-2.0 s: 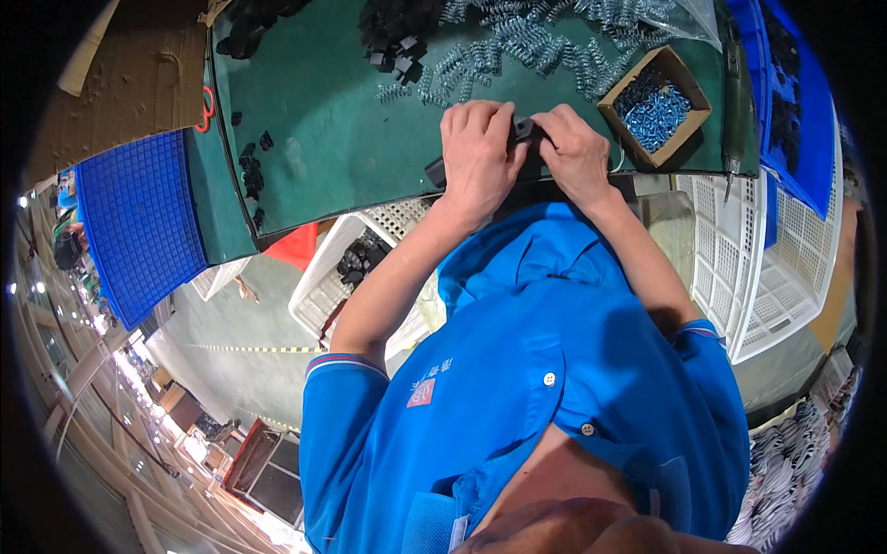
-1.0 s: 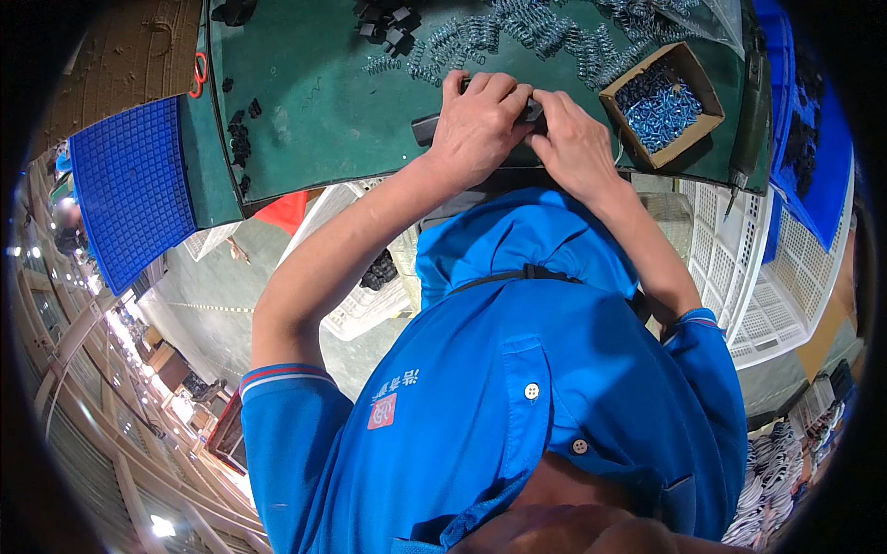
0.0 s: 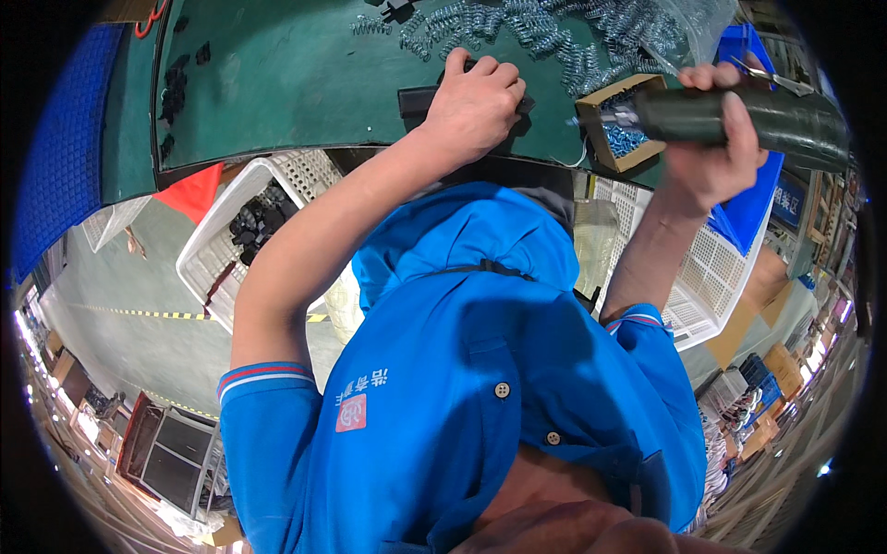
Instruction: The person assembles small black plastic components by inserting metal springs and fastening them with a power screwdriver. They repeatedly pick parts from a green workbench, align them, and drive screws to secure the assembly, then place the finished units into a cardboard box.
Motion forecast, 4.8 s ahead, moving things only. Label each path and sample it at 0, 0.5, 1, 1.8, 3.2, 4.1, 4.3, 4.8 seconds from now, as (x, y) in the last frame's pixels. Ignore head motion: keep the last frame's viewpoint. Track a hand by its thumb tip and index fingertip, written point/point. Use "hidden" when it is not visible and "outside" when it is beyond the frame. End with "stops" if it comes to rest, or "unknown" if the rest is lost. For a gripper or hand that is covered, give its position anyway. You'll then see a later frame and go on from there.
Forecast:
dark green power screwdriver: (728, 120) (682, 93) (679, 96) (669, 112) (697, 137) stops
round black plastic housing: hidden hidden hidden hidden outside (505, 139) stops
left hand: (507, 116)/(515, 89) (511, 113)/(516, 90) (514, 114)/(518, 92) (512, 117)/(517, 91) outside (487, 72)/(483, 76) (481, 33)/(513, 29) (538, 26)/(537, 27)
right hand: (733, 108)/(747, 64) (629, 78)/(665, 26) (629, 78)/(668, 24) (615, 124)/(642, 40) (629, 133)/(632, 126) (640, 210)/(642, 207) stops

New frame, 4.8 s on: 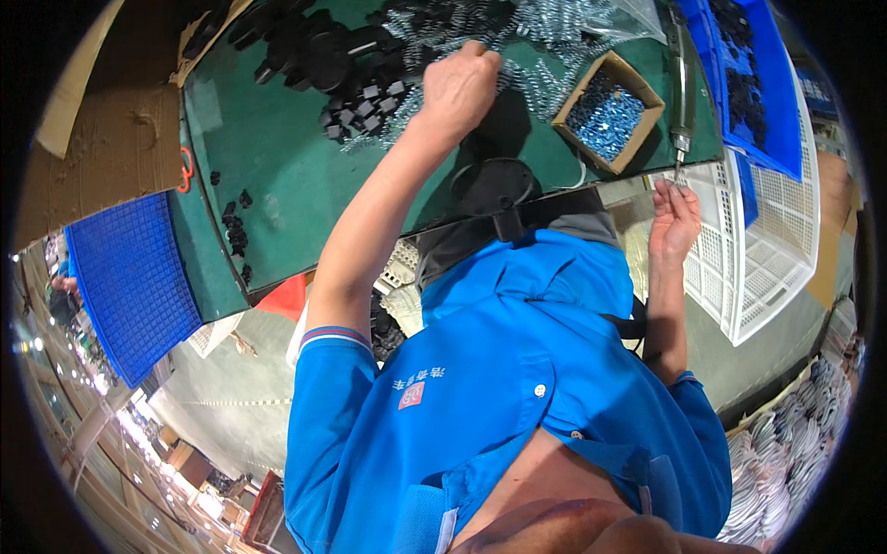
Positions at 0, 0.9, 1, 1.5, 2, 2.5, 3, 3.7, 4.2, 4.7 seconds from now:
round black plastic housing: (493, 187) (493, 187) (493, 187) (493, 187) (493, 187) (493, 187) (493, 187) (507, 187) (512, 183) (492, 205)
metal coil spring: hidden hidden (461, 64) (472, 128) (472, 135) (472, 143) (478, 140) (485, 137) hidden hidden
small black plastic cap: hidden hidden hidden hidden hidden (411, 75) (461, 148) (505, 120) (499, 138) (486, 149)
left hand: (486, 69)/(487, 69) (471, 68)/(468, 47) (464, 70)/(456, 49) (482, 136)/(478, 115) (502, 145)/(498, 128) (421, 141)/(394, 113) (472, 162)/(452, 125) (498, 165)/(460, 135) (506, 164)/(478, 139) (459, 166)/(486, 150)
right hand: (672, 189)/(678, 187) (665, 180)/(674, 179) (670, 184)/(680, 181) (681, 179)/(689, 162) (420, 40)/(418, 27) (419, 85)/(411, 65) (471, 168)/(461, 136) (505, 127)/(505, 113) (497, 143)/(508, 129) (492, 156)/(496, 140)

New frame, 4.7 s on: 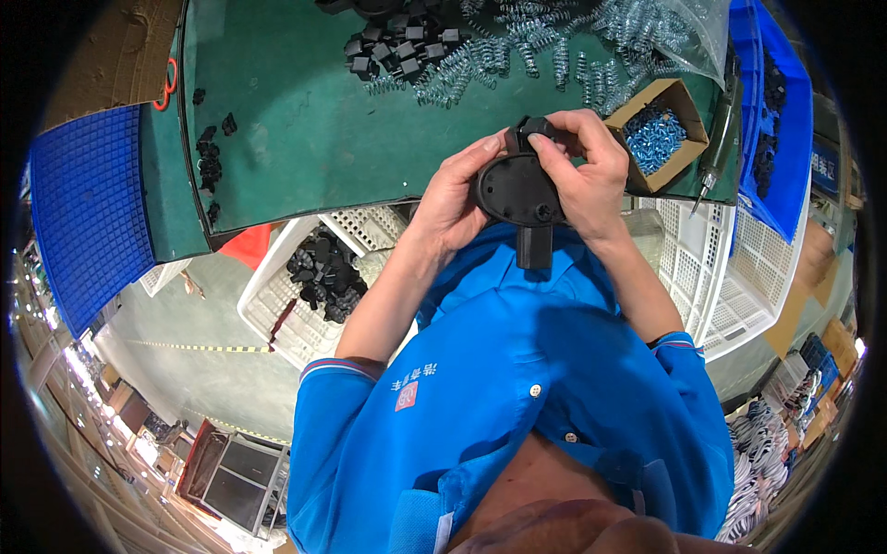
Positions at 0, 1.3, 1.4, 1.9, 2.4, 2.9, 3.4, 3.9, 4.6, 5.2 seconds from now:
dark green power screwdriver: (721, 132) (721, 132) (721, 132) (721, 132) (714, 127) (761, 153) (721, 128) (700, 116) (693, 147) (722, 135)
round black plastic housing: (521, 190) (504, 152) (495, 152) (480, 153) (481, 147) (480, 152) (486, 149) (488, 146) (491, 145) (339, 253)
small black plastic cap: (534, 130) (533, 128) (526, 130) (535, 140) (537, 137) (543, 141) (552, 139) hidden hidden hidden
left hand: (497, 139)/(524, 130) (529, 146)/(529, 106) (524, 148)/(525, 109) (524, 155)/(524, 124) (532, 157)/(531, 125) (527, 155)/(532, 123) (538, 153)/(539, 124) (542, 152)/(543, 123) (542, 149)/(542, 129) (359, 248)/(341, 224)
right hand: (538, 140)/(547, 125) (548, 149)/(543, 133) (547, 146)/(539, 129) (544, 149)/(539, 126) (697, 105)/(733, 109) (759, 136)/(757, 119) (680, 123)/(733, 58) (646, 101)/(683, 48) (609, 153)/(636, 68) (732, 105)/(740, 92)

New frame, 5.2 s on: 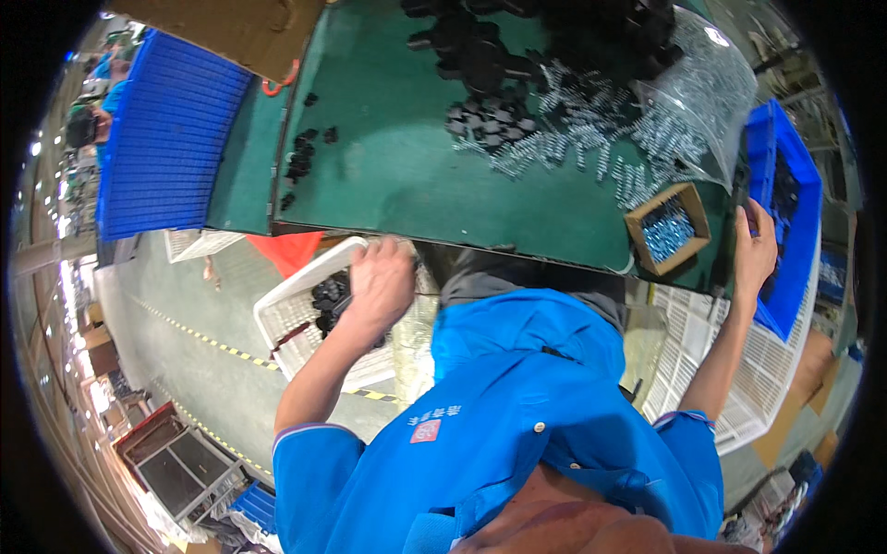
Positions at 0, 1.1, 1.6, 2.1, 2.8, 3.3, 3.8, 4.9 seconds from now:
round black plastic housing: hidden (500, 123) (586, 224) stops
metal coil spring: hidden hidden hidden (550, 157) (588, 176) (579, 182) stops
left hand: (407, 278)/(400, 253) (494, 95)/(498, 67) (526, 157)/(541, 145) (533, 147)/(538, 140) (581, 178)/(582, 169) (576, 192)/(581, 170) (520, 132)/(525, 119) (563, 215)/(562, 197)
right hand: (738, 209)/(747, 198) (726, 322)/(724, 322) (698, 323)/(699, 328) (701, 326)/(703, 328) (703, 329)/(706, 331) (701, 329)/(703, 331) stops

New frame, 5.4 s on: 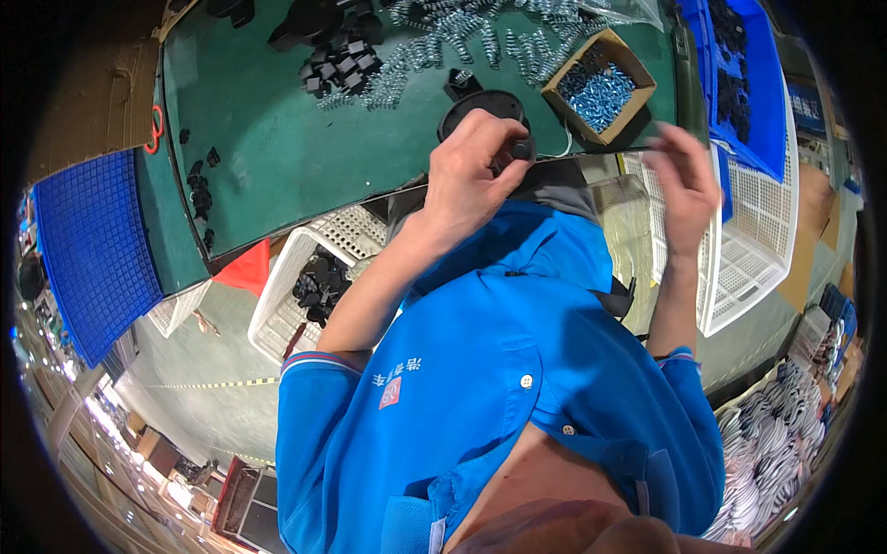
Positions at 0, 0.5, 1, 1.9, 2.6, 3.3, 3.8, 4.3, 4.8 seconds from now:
round black plastic housing: (485, 114) (485, 114) (481, 119) (479, 133) (442, 173) (445, 170) (434, 141) (432, 148) (435, 172)
small black plastic cap: (520, 148) (510, 129) (527, 79) (474, 87) (450, 114) (455, 107) (467, 104) (448, 92) (439, 108)
left hand: (522, 158)/(520, 133) (513, 149)/(496, 125) (491, 119)/(448, 86) (431, 110)/(454, 105) (415, 116)/(453, 117) (421, 109)/(461, 115) (433, 103)/(447, 104) (412, 92)/(444, 99) (429, 121)/(461, 114)
right hand: (647, 160)/(657, 131) (517, 153)/(510, 120) (524, 92)/(518, 72) (473, 94)/(469, 72) (454, 124)/(455, 97) (456, 124)/(464, 99) (462, 117)/(466, 97) (445, 111)/(457, 93) (432, 123)/(454, 107)

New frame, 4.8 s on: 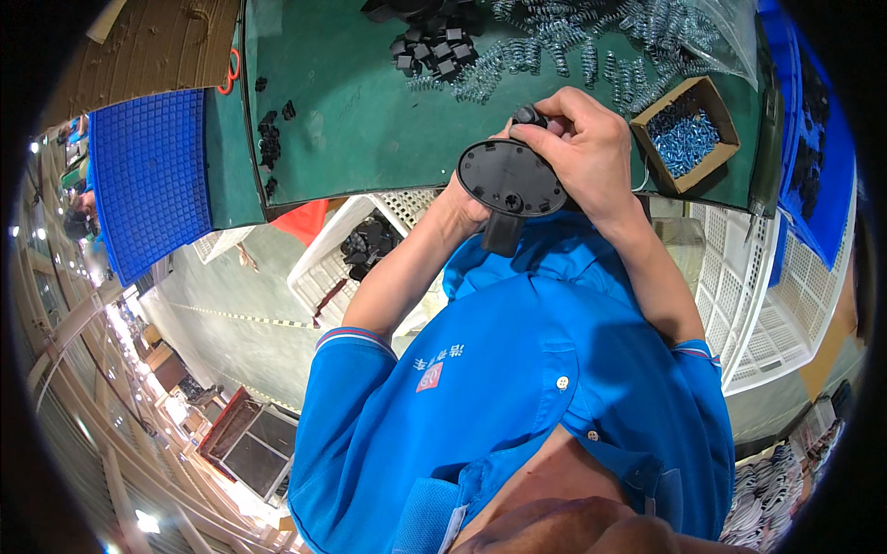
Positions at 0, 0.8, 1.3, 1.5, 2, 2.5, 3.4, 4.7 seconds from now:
dark green power screwdriver: (766, 152) (766, 152) (766, 152) (770, 157) (777, 165) (744, 114) (688, 122) (768, 149)
round black plastic housing: (511, 179) (520, 148) (508, 142) (496, 150) (502, 141) (512, 133) (511, 138) hidden
small black plastic cap: (528, 118) (558, 125) (559, 134) (555, 138) (564, 135) (573, 129) hidden hidden
left hand: (515, 124)/(547, 125) (528, 123)/(529, 105) (547, 148)/(553, 119) (545, 152)/(548, 122) (548, 152)/(553, 123) (554, 145)/(559, 117) (562, 145)/(563, 123) (379, 97)/(357, 82)
right hand: (518, 131)/(542, 120) (551, 135)/(554, 117) (568, 146)/(559, 127) (718, 118)/(739, 105) (775, 129)/(784, 136) (743, 93)/(737, 34) (623, 125)/(626, 52) (684, 126)/(691, 119)

